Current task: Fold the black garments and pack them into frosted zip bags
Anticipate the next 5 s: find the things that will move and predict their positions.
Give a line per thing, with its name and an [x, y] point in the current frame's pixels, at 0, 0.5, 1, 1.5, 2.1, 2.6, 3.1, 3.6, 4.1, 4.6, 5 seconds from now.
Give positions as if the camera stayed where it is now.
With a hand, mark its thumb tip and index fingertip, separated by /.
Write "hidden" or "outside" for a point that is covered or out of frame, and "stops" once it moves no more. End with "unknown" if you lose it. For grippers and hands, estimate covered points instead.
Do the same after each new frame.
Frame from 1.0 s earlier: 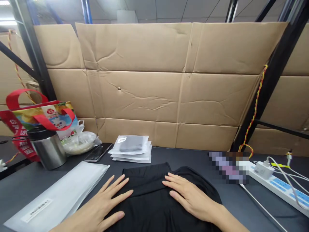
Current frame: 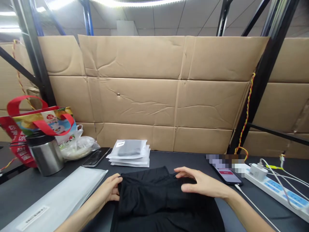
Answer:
black garment: [157, 197] [156, 195] [153, 191] [159, 190] [163, 182] [155, 182] [151, 189] [156, 185] [145, 189] stops
frosted zip bag: [58, 202] [58, 202] [58, 202] [58, 202] [58, 202] [58, 202] [58, 202] [58, 202] [58, 202] [58, 202] [57, 208]
left hand: [126, 176]/[122, 181] [119, 189]/[124, 182] [122, 187]/[133, 175] [133, 197]/[143, 188] [169, 203]/[179, 189] [163, 208]/[170, 197] [118, 221]/[131, 203] [135, 205]/[145, 197] [135, 205]/[144, 198] [115, 183]/[117, 182] [85, 193]/[76, 200]
right hand: [182, 182]/[175, 172] [183, 178]/[185, 182] [171, 188]/[164, 167] [199, 189]/[177, 174] [195, 174]/[178, 159] [171, 174]/[168, 166] [169, 184]/[177, 188] [181, 173]/[183, 169] [142, 207]/[141, 181] [157, 198]/[142, 180] [157, 199]/[143, 180]

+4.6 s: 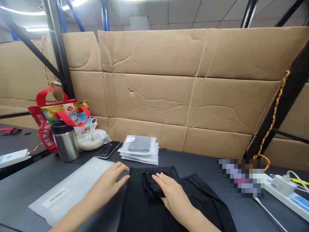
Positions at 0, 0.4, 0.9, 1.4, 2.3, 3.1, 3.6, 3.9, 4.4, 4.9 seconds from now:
black garment: [154, 184] [154, 185] [179, 162] [160, 207] hidden [163, 181] [160, 177] [159, 181] [164, 180] [186, 157]
frosted zip bag: [75, 188] [78, 192] [142, 194] [143, 186] [155, 184] [159, 184] [157, 180] [158, 182] [160, 181] [185, 157]
left hand: [128, 176]/[129, 175] [100, 181]/[92, 187] [156, 192]/[152, 198] [156, 183]/[150, 188] [164, 183]/[164, 189] [158, 204]/[168, 197] [172, 199]/[177, 198] [132, 212]/[145, 205] [137, 193]/[156, 179] [170, 158]/[183, 154]
right hand: [166, 196]/[152, 177] [167, 197]/[153, 177] [182, 164]/[178, 160] [183, 225]/[153, 203] unknown

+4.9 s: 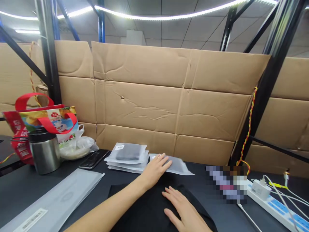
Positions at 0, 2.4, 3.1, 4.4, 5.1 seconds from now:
black garment: [173, 166] [165, 165] stops
black garment: [157, 208] [156, 212] [152, 201] [142, 198] [142, 204]
frosted zip bag: [171, 166] [164, 166] stops
left hand: [158, 167]/[171, 163] [120, 181]/[119, 189] [123, 206]/[134, 189] [167, 215]/[172, 213] [120, 212]/[133, 195]
right hand: [167, 212]/[163, 194] [189, 180]/[175, 192] [172, 215]/[166, 188] [167, 204]/[162, 186] [167, 197]/[163, 187]

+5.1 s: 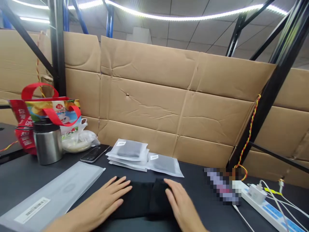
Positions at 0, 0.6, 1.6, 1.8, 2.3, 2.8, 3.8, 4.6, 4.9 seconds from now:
black garment: [142, 198] [162, 198] [153, 200] [153, 199] [170, 178] [155, 210] [151, 193] [149, 195] [148, 192]
frosted zip bag: [56, 195] [56, 195] [56, 195] [57, 199] [120, 204] [141, 192] [146, 192] stops
left hand: [122, 204]/[135, 190] [138, 208]/[147, 190] [130, 197]/[137, 193] [88, 188]/[77, 194] [131, 216]/[127, 225] [150, 203]/[154, 210] [157, 195]/[164, 192] [149, 197]/[157, 190] [152, 196]/[163, 189]
right hand: [168, 194]/[164, 184] [183, 189]/[190, 193] [150, 229]/[146, 191] [152, 219]/[147, 191] [173, 182]/[168, 174] outside/[148, 207] [149, 207]/[142, 196] [161, 208]/[154, 201] [149, 201]/[146, 187]

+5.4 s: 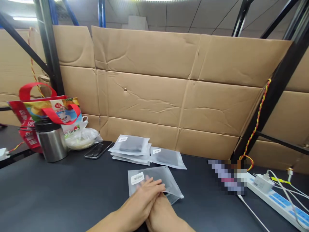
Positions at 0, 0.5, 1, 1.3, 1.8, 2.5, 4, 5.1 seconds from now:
black garment: [154, 184] [155, 186] [155, 188] [154, 184] [154, 181] [155, 183] [166, 153] [166, 153]
frosted zip bag: [154, 184] [151, 188] [152, 189] [151, 187] [150, 185] [153, 184] [165, 153] [165, 153]
left hand: [157, 194]/[169, 188] [152, 202]/[164, 187] [127, 231]/[142, 208] [163, 211]/[166, 212] [178, 201]/[178, 202] [131, 207]/[134, 214] [156, 174]/[161, 161] [131, 183]/[139, 172]
right hand: [138, 210]/[134, 190] [177, 203]/[168, 195] [180, 202]/[172, 194] [183, 200]/[175, 197] [184, 197]/[177, 197] [182, 194]/[181, 200] [178, 192]/[175, 183] [181, 191]/[178, 179]

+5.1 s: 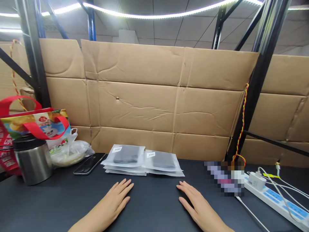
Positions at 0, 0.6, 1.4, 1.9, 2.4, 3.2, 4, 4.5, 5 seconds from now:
black garment: [162, 160] [162, 160] [162, 160] [162, 160] [162, 160] [175, 179] [162, 196] [154, 203] [148, 210]
frosted zip bag: [161, 161] [161, 161] [161, 161] [161, 161] [161, 161] [174, 179] [158, 197] [151, 205] [146, 212]
left hand: [127, 198]/[136, 185] [127, 198]/[136, 184] [128, 199]/[136, 185] [127, 198]/[136, 185] [127, 199]/[135, 186] [167, 201]/[173, 199] [144, 223]/[145, 230] unknown
right hand: [181, 200]/[177, 188] [181, 198]/[178, 187] [181, 199]/[177, 187] [181, 199]/[177, 187] [181, 199]/[177, 187] [180, 204]/[174, 197] [181, 206]/[177, 209] [180, 219]/[172, 220] [176, 216]/[166, 206]

